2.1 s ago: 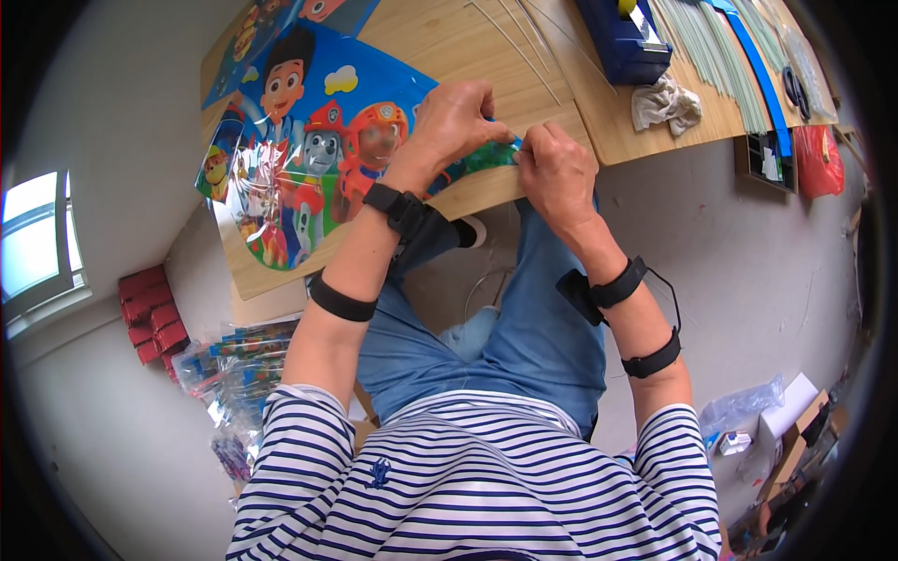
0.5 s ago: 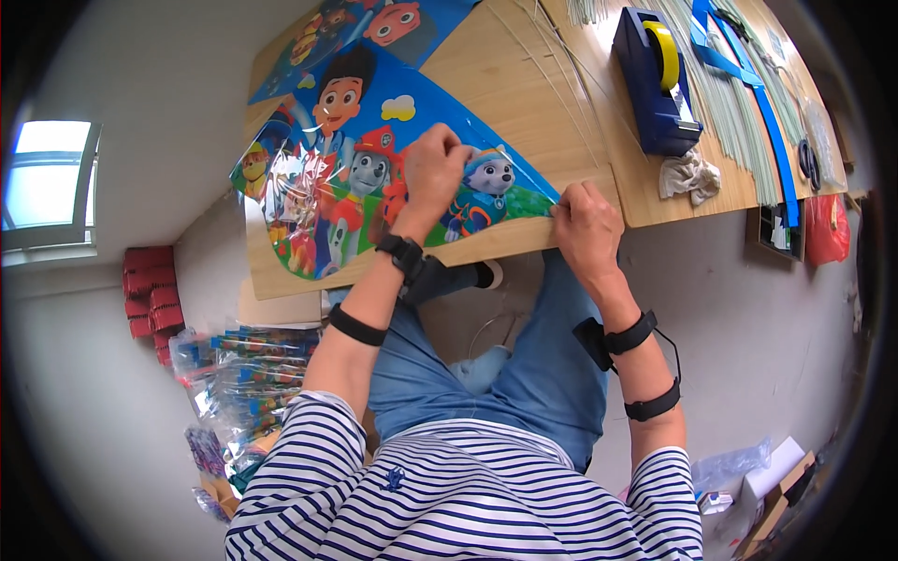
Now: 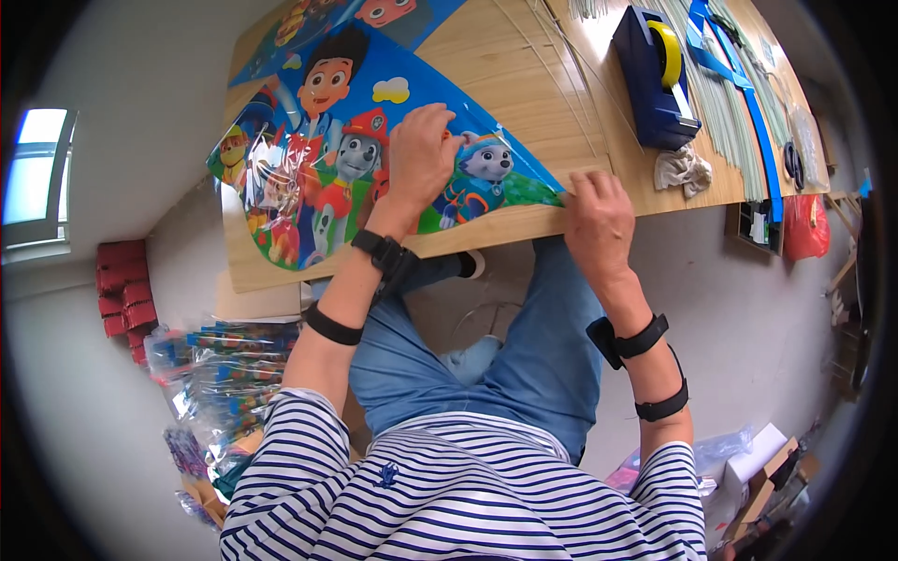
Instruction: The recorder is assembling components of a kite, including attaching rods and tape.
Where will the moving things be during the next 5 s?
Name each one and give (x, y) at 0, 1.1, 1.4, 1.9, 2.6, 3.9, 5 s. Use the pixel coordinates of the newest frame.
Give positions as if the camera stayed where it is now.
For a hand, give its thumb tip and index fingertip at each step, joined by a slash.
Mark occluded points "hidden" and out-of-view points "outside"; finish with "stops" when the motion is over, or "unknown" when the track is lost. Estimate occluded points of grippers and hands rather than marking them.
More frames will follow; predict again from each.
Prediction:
cartoon-printed kite sheet: (351, 151) (356, 149) (341, 133) (327, 146) (331, 149) (322, 137) (315, 125)
bundle of blue ribbons: hidden hidden hidden hidden (320, 365) (320, 365) (340, 354)
left hand: (458, 134)/(449, 116) (364, 187)/(330, 155) (338, 167)/(309, 135) (501, 270)/(489, 214) (504, 271)/(492, 214) (432, 222)/(397, 176) (345, 342)/(343, 340)
right hand: (561, 201)/(574, 185) (570, 239)/(588, 201) (546, 223)/(551, 192) (513, 198)/(519, 191) (512, 186)/(524, 181) (543, 216)/(551, 216) (611, 208)/(629, 226)

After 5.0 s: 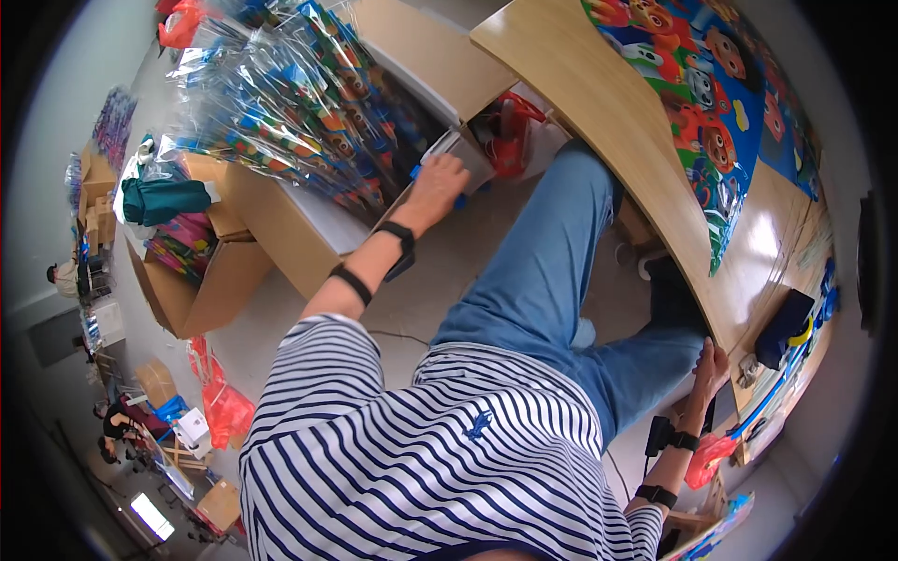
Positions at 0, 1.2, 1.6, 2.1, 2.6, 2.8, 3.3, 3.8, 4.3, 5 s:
blue ribbon strip: hidden hidden hidden (460, 175) (665, 145) (629, 199) (719, 235) (728, 293) (675, 342) (677, 297)
blue ribbon strip: hidden hidden hidden hidden hidden hidden hidden (770, 233) (679, 58) (793, 154)
left hand: (455, 185)/(457, 182) (451, 160)/(449, 156) (450, 155)/(445, 162) (439, 193)/(439, 183) (421, 164)/(418, 154) (497, 166)/(506, 141) (735, 236)/(730, 233) (768, 173)/(761, 172) (764, 40)/(759, 35) (710, 269)/(698, 273)
right hand: (710, 340)/(702, 357) (691, 284)/(688, 301) (553, 196)/(557, 161) (475, 173)/(480, 175) (717, 212)/(710, 219) (658, 254)/(657, 250) (755, 289)/(769, 259) (724, 298)/(717, 300) (669, 354)/(664, 343) (669, 306)/(665, 311)

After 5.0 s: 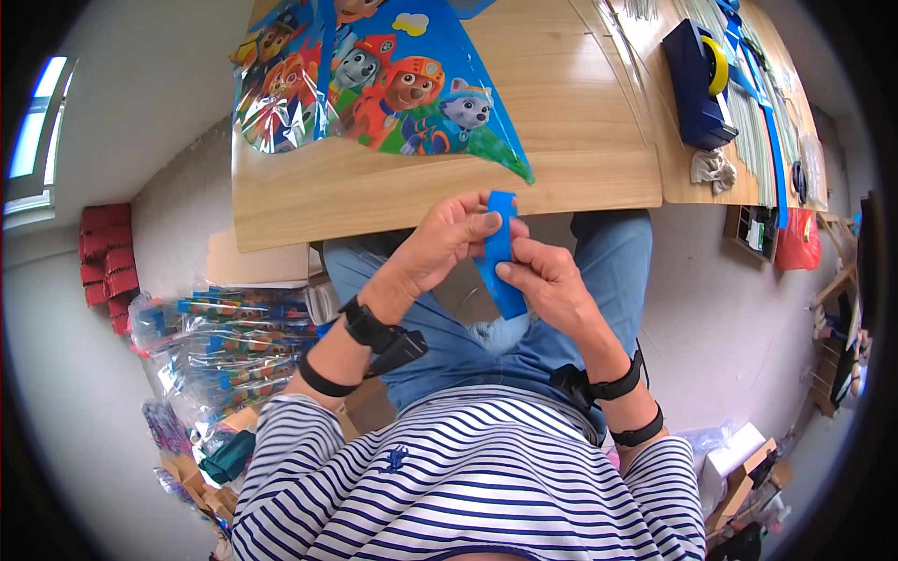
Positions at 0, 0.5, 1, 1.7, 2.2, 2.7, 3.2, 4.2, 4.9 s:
blue ribbon strip: (500, 255) (513, 209) (522, 202) (536, 215) (536, 216) (536, 218) (523, 223) (514, 205) (528, 194)
left hand: (492, 202)/(506, 205) (517, 187)/(510, 165) (493, 217)/(498, 187) (520, 228)/(520, 181) (519, 219)/(523, 180) (519, 213)/(522, 181) (505, 209)/(517, 179) (499, 202)/(513, 175) (509, 199)/(519, 178)
right hand: (503, 268)/(510, 272) (520, 256)/(525, 228) (520, 215)/(517, 227) (523, 215)/(519, 230) (525, 214)/(519, 230) (525, 217)/(519, 231) (711, 147)/(719, 145) (719, 150)/(711, 154) (712, 142)/(716, 144)

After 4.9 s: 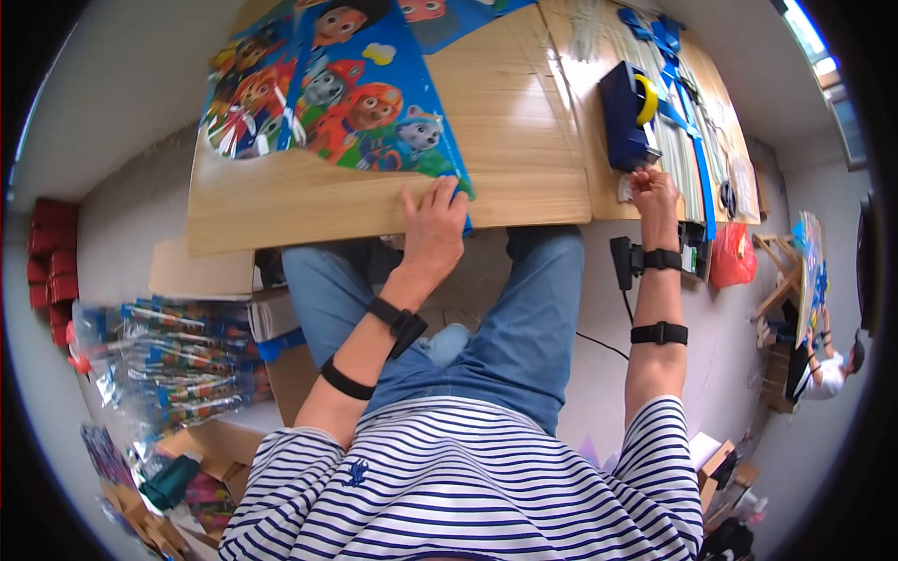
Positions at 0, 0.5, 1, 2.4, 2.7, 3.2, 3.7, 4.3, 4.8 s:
cartoon-printed kite sheet: (323, 91) (323, 91) (323, 91) (323, 91) (323, 91) (317, 95) (383, 102) (423, 119) (417, 102)
blue ribbon strip: (466, 217) (450, 186) (452, 183) (456, 179) (456, 182) (454, 181) (557, 184) stops
blue ribbon strip: (296, 84) (296, 84) (296, 84) (296, 84) (296, 84) (296, 84) (296, 84) (296, 84) (401, 74)
left hand: (450, 218)/(460, 199) (456, 223)/(464, 199) (465, 225)/(468, 200) (466, 223)/(470, 208) (464, 222)/(469, 206) (470, 218)/(472, 206) (378, 186)/(357, 153) (513, 212)/(511, 176) (391, 93)/(379, 73)
right hand: (640, 169)/(643, 170) (511, 160)/(513, 156) (458, 163)/(458, 164) (455, 157)/(469, 143) (452, 168)/(470, 161) (454, 167)/(475, 163) (642, 95)/(640, 87) (578, 81)/(575, 71) (443, 170)/(442, 130)

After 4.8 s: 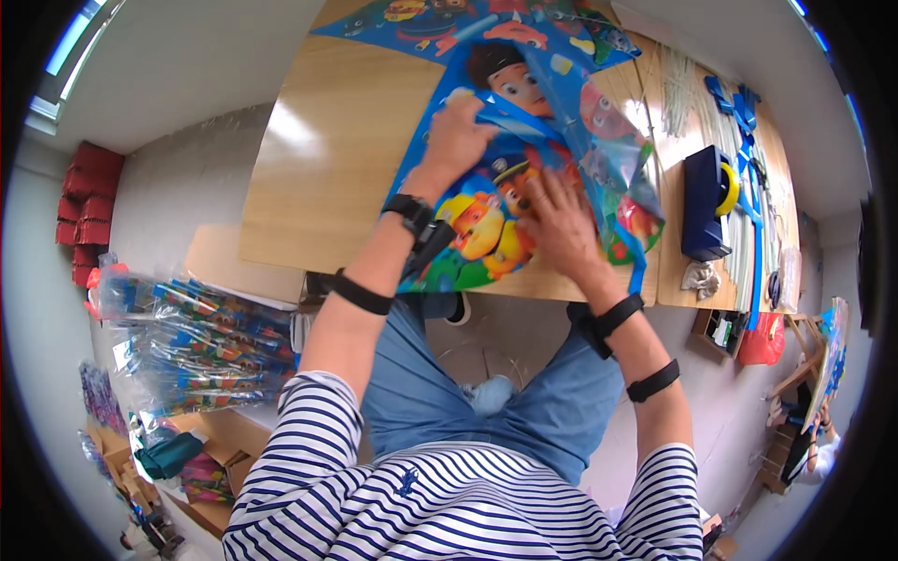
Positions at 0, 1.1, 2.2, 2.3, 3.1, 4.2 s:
cartoon-printed kite sheet: (526, 161) (575, 152) stops
blue ribbon strip: (512, 123) (484, 376) (437, 320) (437, 318) (440, 267) (437, 317)
left hand: (487, 132)/(477, 107) (436, 288)/(438, 262) (450, 265)/(449, 258) (449, 262)/(447, 253) (445, 289)/(451, 262) (458, 287)/(455, 254)
right hand: (524, 223)/(531, 182) (517, 268)/(511, 269) (442, 305)/(438, 311) (438, 299)/(434, 306) (428, 310)/(418, 307) (432, 304)/(425, 307)

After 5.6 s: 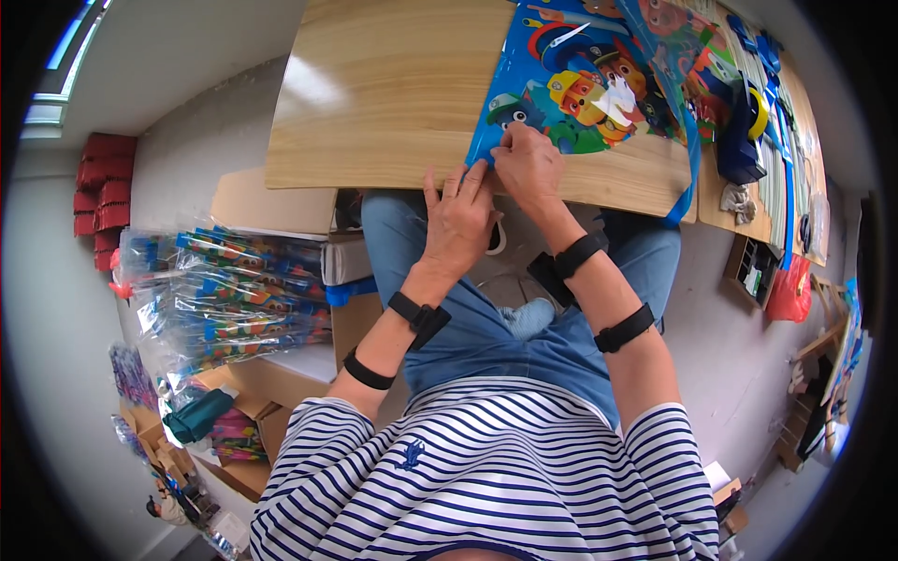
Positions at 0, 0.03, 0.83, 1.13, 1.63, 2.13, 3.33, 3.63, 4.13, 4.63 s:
left hand: (490, 216)/(492, 176) (490, 216)/(491, 176) (488, 212)/(478, 173) (483, 214)/(476, 171) (481, 215)/(473, 171) (479, 215)/(471, 172) (503, 211)/(494, 171) (507, 214)/(497, 173) stops
right hand: (498, 150)/(509, 147) (498, 150)/(509, 147) (702, 151)/(710, 154) (759, 157)/(759, 162) (751, 153)/(751, 158) (736, 185)/(730, 186) (582, 132)/(586, 131) (506, 145)/(507, 137) stops

